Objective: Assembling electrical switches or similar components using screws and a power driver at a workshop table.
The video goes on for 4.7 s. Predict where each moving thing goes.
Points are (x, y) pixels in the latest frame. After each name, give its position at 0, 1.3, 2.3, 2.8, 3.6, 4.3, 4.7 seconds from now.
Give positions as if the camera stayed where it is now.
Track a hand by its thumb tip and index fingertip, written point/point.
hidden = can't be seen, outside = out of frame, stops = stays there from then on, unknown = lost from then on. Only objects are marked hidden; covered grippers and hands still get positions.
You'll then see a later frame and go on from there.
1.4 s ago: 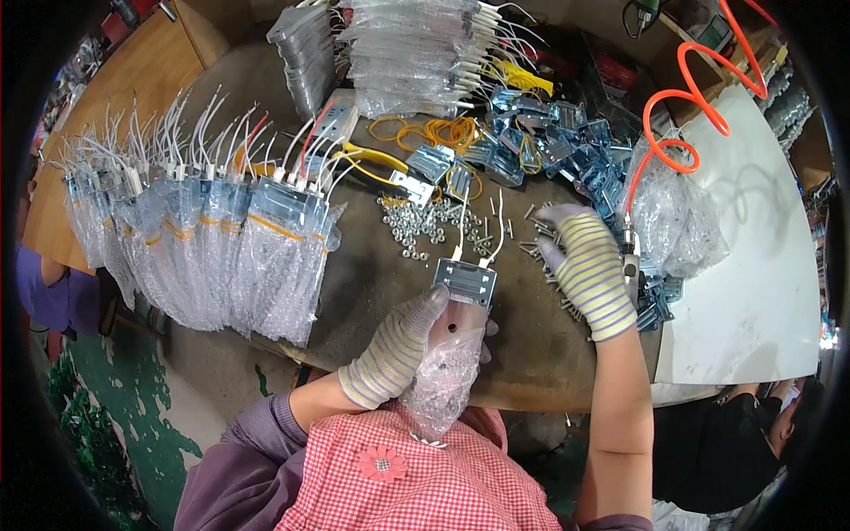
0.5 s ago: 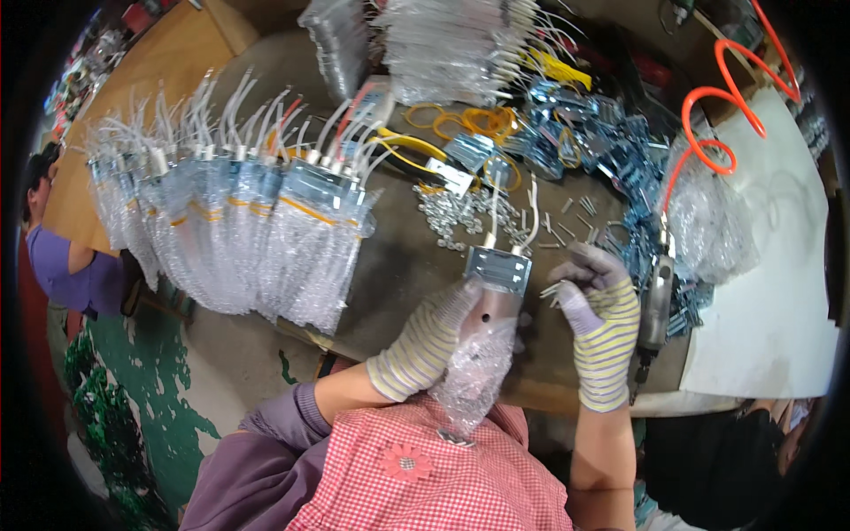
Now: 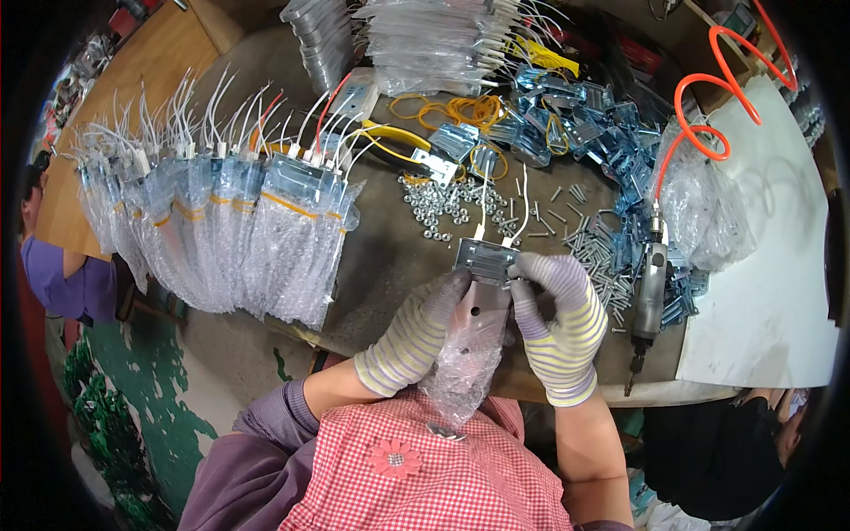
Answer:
bubble-wrapped heating element with white wires: (471, 332) (493, 305) (518, 351) (475, 371) stops
pneumatic screwdriver with orange hose: (649, 295) (649, 295) (649, 295) (649, 295) (666, 329) (610, 334) (609, 333)
blue metal bracket: (486, 262) (496, 222) hidden hidden hidden hidden hidden
blue metal bracket: hidden hidden (529, 261) (483, 291) (478, 290) stops
left hand: (452, 269)/(488, 282) (497, 254)/(519, 261) (516, 248)/(529, 227) (475, 347)/(505, 305) (477, 346)/(503, 304) (468, 338)/(503, 299) (472, 338)/(502, 299)
right hand: (519, 287)/(527, 259) (490, 313)/(530, 225) (538, 374)/(528, 267) (451, 394)/(514, 312) (661, 351)/(663, 285) (647, 333)/(637, 305) (647, 330)/(637, 304)

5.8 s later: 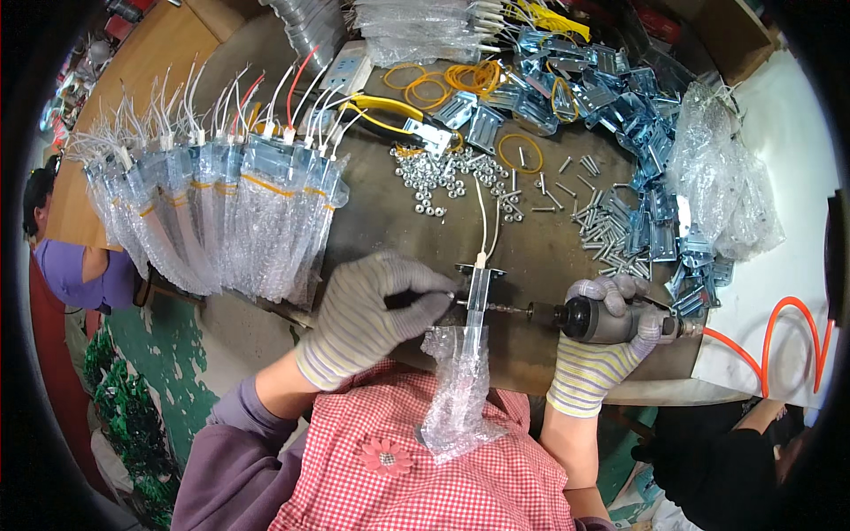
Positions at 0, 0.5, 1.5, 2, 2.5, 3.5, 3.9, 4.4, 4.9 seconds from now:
left hand: (441, 304)/(441, 288) (450, 311)/(449, 291) (474, 322)/(462, 297) (487, 316)/(453, 301) (405, 200)/(406, 192) (451, 326)/(448, 300) (454, 327)/(452, 301) (444, 327)/(443, 306) (440, 325)/(438, 307)
right hand: (658, 322)/(648, 285) (654, 323)/(650, 284) (647, 309)/(649, 269) (650, 309)/(649, 277) (656, 315)/(659, 291) (642, 305)/(640, 278) (637, 306)/(638, 278) (628, 307)/(637, 283) (628, 305)/(634, 278)

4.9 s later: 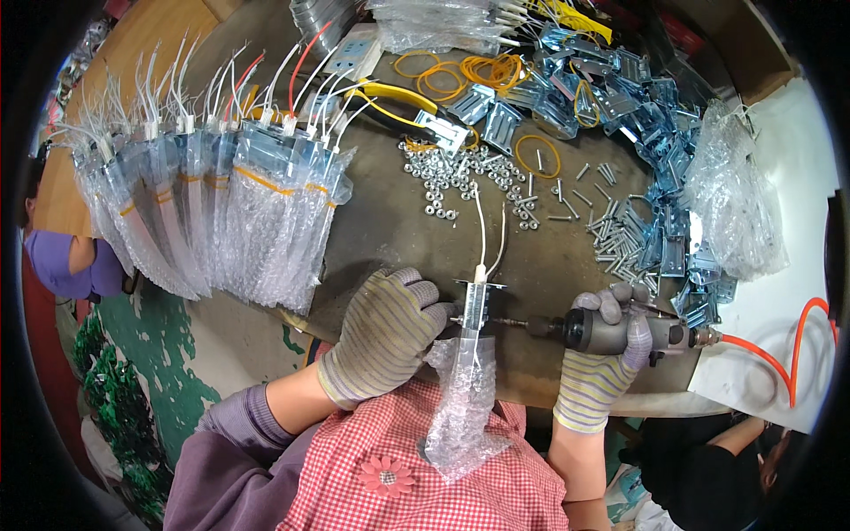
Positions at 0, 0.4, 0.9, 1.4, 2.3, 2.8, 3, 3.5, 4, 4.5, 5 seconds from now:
bubble-wrapped heating element with white wires: (466, 378) (461, 380) (456, 376) (465, 365) (499, 424) (440, 249) (444, 281) (451, 305) (369, 290) (286, 202) (250, 228)
pneumatic screwdriver with orange hose: (624, 333) (621, 329) (618, 331) (620, 324) (681, 301) stops
yellow rubber band: (538, 155) (538, 155) (538, 155) (538, 155) (529, 146) (502, 254) (522, 351) (424, 311) (342, 241) (286, 190) (265, 191)
blue metal bracket: (462, 296) (453, 295) (446, 306) (449, 298) hidden hidden hidden hidden hidden hidden hidden
left hand: (442, 333)/(440, 314) (433, 332)/(439, 311) (478, 356)/(467, 325) (457, 398)/(491, 388) (450, 373)/(472, 345) (388, 278)/(441, 255) (395, 321)/(442, 277) (422, 288)/(421, 252) (361, 326)/(299, 204) (293, 205)/(211, 128) outside
right hand: (637, 323)/(644, 293) (637, 321)/(637, 273) (630, 319)/(634, 294) (643, 307)/(638, 275) (537, 167)/(540, 163) (502, 268)/(508, 246) (673, 329)/(638, 323) (662, 326)/(624, 243) (466, 259)/(411, 251) (332, 305)/(328, 287) (466, 224)/(460, 206)

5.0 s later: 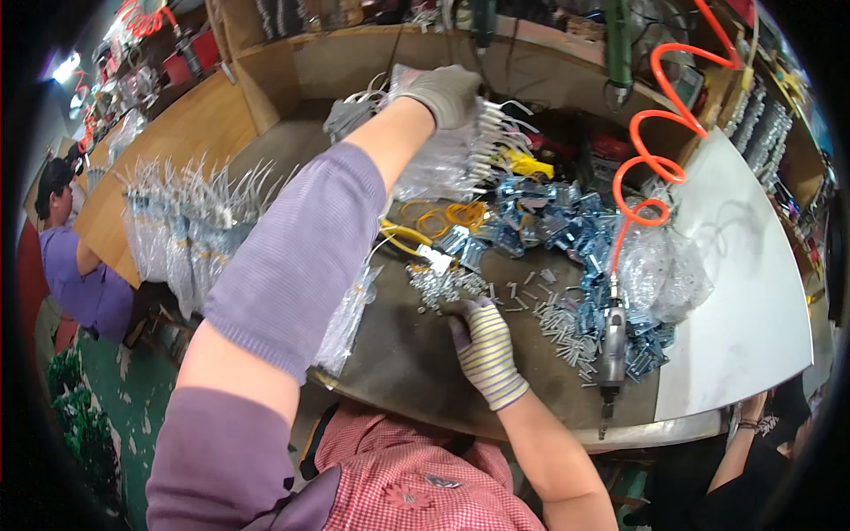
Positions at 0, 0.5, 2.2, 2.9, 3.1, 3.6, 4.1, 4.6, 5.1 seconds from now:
bubble-wrapped heating element with white wires: (432, 90) (486, 98) (433, 408) (428, 417) (430, 422) (444, 404) (444, 401) (447, 389) (448, 391)
blue metal bracket: hidden hidden (479, 378) (475, 391) (479, 388) (472, 358) (469, 348) (464, 337) (463, 342)
left hand: (470, 100)/(464, 85) (478, 128)/(472, 86) (458, 395)/(469, 402) (461, 381)/(472, 400) (456, 405)/(462, 414) (453, 362)/(474, 382) (454, 372)/(468, 364) (446, 343)/(477, 366) (445, 349)/(472, 369)
right hand: (453, 321)/(449, 309) (450, 314)/(455, 305) (517, 391)/(507, 368) (513, 414)/(497, 384) (515, 408)/(499, 371) (494, 383)/(501, 361) (483, 387)/(465, 362) (491, 367)/(484, 347) (526, 312)/(526, 297)

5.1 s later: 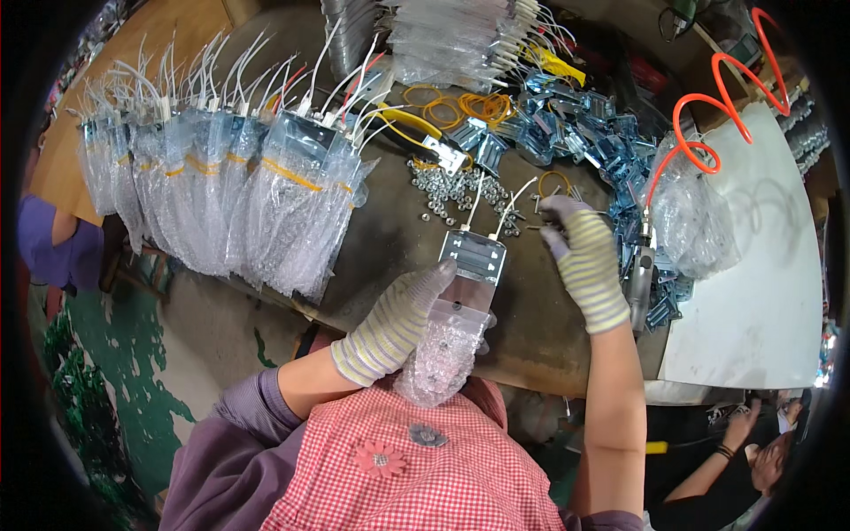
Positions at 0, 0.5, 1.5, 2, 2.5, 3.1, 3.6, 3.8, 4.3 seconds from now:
bubble-wrapped heating element with white wires: (453, 321) (456, 332) (532, 319) (492, 361) (487, 353) (453, 348) stops
pneumatic screwdriver with orange hose: (641, 292) (641, 292) (641, 292) (641, 292) (641, 292) (641, 292) (645, 297) (632, 322) (595, 314)
blue metal bracket: hidden (484, 144) (506, 153) (540, 303) (514, 279) (480, 272) (465, 269) stops
small silver screws: (541, 223) (479, 256) hidden hidden hidden hidden hidden hidden hidden
left hand: (451, 267)/(480, 292) (461, 281)/(473, 286) (476, 149)/(480, 144) (516, 305)/(539, 271) (490, 273)/(494, 249) (448, 320)/(486, 291) (443, 317)/(484, 287) (446, 306)/(482, 282) (450, 308)/(479, 285)
right hand: (546, 228)/(548, 210) (489, 281)/(483, 235) (543, 330)/(561, 259) (504, 359)/(502, 288) (496, 377)/(498, 286) (455, 359)/(507, 288) (630, 315)/(668, 285) (643, 324)/(634, 270) (621, 303)/(617, 285)

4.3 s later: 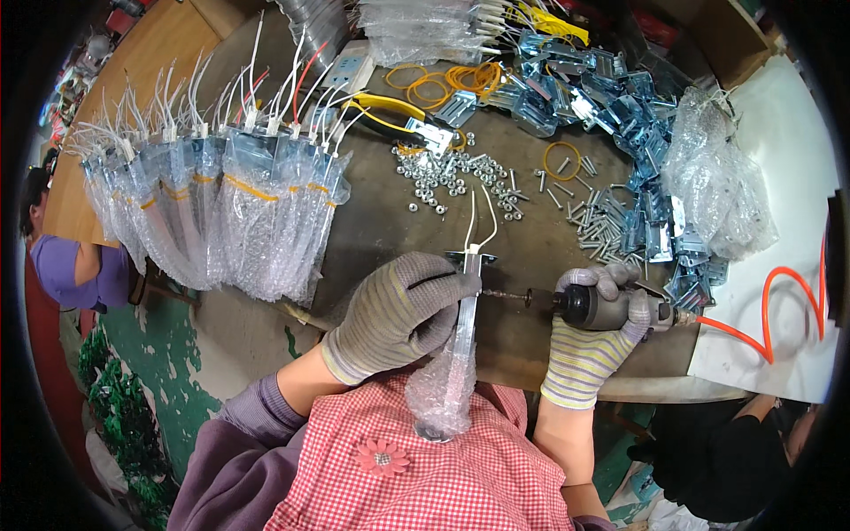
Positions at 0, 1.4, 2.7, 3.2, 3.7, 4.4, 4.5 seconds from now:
left hand: (446, 307)/(474, 282) (412, 214)/(410, 201) (444, 298)/(440, 282) (463, 303)/(444, 284) (483, 317)/(445, 296) (406, 208)/(405, 202) (410, 233)/(413, 216)
right hand: (644, 297)/(640, 274) (633, 294)/(630, 268) (633, 292)/(632, 267) (632, 293)/(627, 246) (633, 291)/(630, 257) (635, 293)/(629, 265) (632, 292)/(626, 264)

